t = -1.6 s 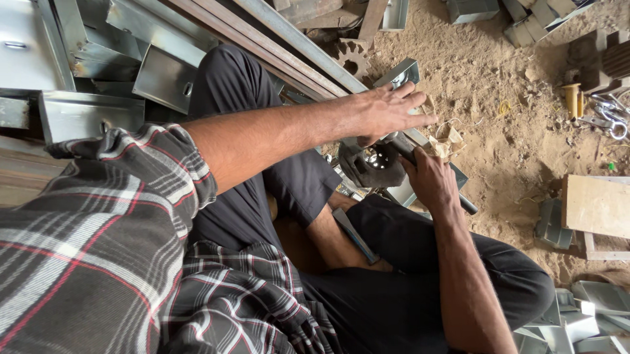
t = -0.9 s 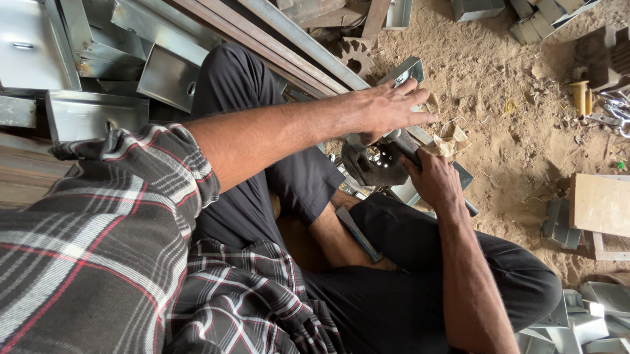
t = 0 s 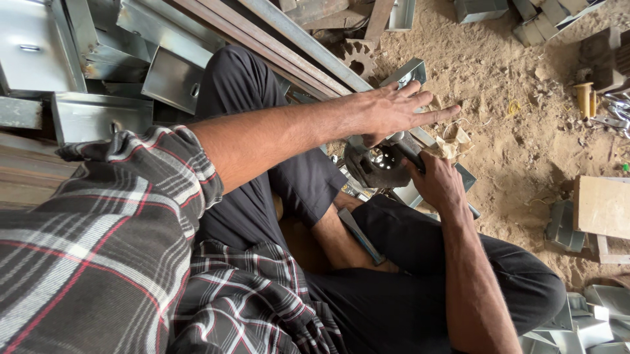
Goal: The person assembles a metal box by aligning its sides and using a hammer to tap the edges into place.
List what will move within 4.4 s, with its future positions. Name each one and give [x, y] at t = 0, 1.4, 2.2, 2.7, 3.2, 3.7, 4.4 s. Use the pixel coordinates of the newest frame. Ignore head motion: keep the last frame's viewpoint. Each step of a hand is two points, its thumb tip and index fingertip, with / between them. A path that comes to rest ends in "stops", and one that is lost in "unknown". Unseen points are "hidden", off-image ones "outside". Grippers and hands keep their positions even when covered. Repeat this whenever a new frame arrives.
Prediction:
left hand: [376, 142]/[457, 110] [374, 139]/[453, 111] [370, 146]/[444, 113] stops
right hand: [402, 162]/[419, 172] [401, 161]/[418, 172] [414, 175]/[424, 178] [416, 181]/[422, 180] [418, 185]/[421, 183] [420, 188]/[424, 184] [412, 188]/[420, 172]

